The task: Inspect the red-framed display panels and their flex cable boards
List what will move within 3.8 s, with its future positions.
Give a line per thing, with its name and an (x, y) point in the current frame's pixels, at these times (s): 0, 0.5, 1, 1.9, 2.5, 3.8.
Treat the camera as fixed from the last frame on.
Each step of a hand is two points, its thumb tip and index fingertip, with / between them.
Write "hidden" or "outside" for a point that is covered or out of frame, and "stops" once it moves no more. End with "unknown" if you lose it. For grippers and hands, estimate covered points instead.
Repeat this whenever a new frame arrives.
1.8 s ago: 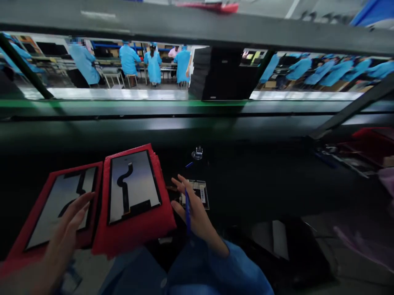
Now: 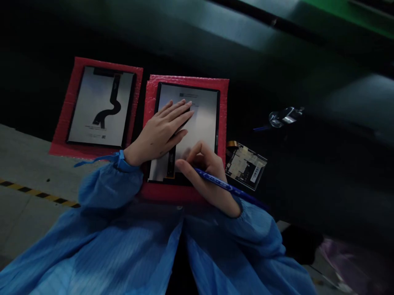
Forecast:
blue pen: (229, 188) (221, 185) (266, 172) (292, 187) (269, 191) (258, 192)
display panel with black flex cable: (186, 134) (186, 134) (186, 134) (206, 137) (219, 138) (198, 136)
taped test circuit board with orange cable: (246, 166) (246, 166) (246, 166) (240, 171) (256, 175) (255, 175)
left hand: (188, 132)/(199, 113) (187, 132)/(197, 112) (186, 137)/(199, 113) (187, 117)/(218, 135) (233, 151)/(226, 153) (221, 155)/(218, 162)
right hand: (179, 158)/(193, 168) (178, 162)/(190, 174) (248, 148)/(248, 135) (252, 149)/(243, 149) (235, 159)/(228, 160) (229, 159)/(221, 162)

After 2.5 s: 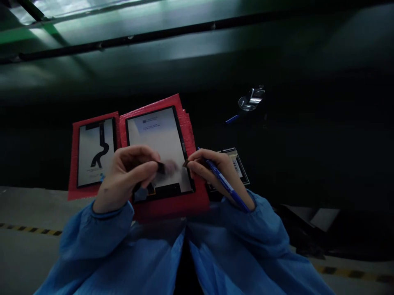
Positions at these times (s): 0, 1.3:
left hand: (161, 162)/(160, 164) (180, 163)/(182, 169)

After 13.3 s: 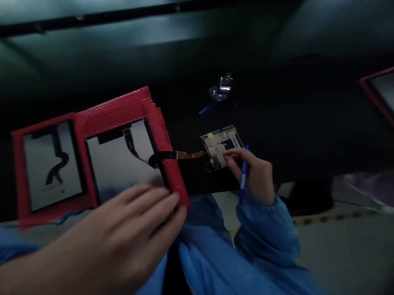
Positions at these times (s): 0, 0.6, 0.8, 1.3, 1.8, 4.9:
blue pen: (244, 175) (240, 156) (221, 147) stops
taped test circuit board with orange cable: (223, 147) (224, 147) (227, 147) (229, 146) (229, 147) (214, 152)
left hand: (151, 239)/(198, 226) (213, 162)/(206, 162) (211, 162)/(205, 165) (213, 165)/(205, 170) (209, 170)/(200, 174) (211, 159)/(207, 164)
right hand: (226, 157)/(224, 155) (227, 150)/(223, 144) (217, 139)/(210, 128) (214, 138)/(211, 127) (214, 139)/(208, 130) (213, 142)/(208, 134)

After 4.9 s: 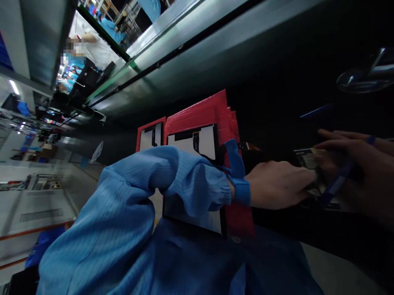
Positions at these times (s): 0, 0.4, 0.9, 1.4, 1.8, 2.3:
blue pen: (342, 176) (342, 175) (346, 177) (343, 177) (356, 176) (348, 235)
taped test circuit board with orange cable: (323, 179) (341, 173) (357, 177) (347, 175) (340, 175) (367, 180)
left hand: (312, 189)/(301, 194) (301, 193)/(301, 195) (296, 190)/(298, 193) (298, 188)/(298, 194) (307, 187)/(307, 186) (319, 198)/(313, 205)
right hand: (324, 163)/(317, 148) (331, 157)/(318, 148) (330, 157)/(317, 150) (321, 157)/(314, 151) (334, 156)/(323, 146) (314, 198)/(317, 193)

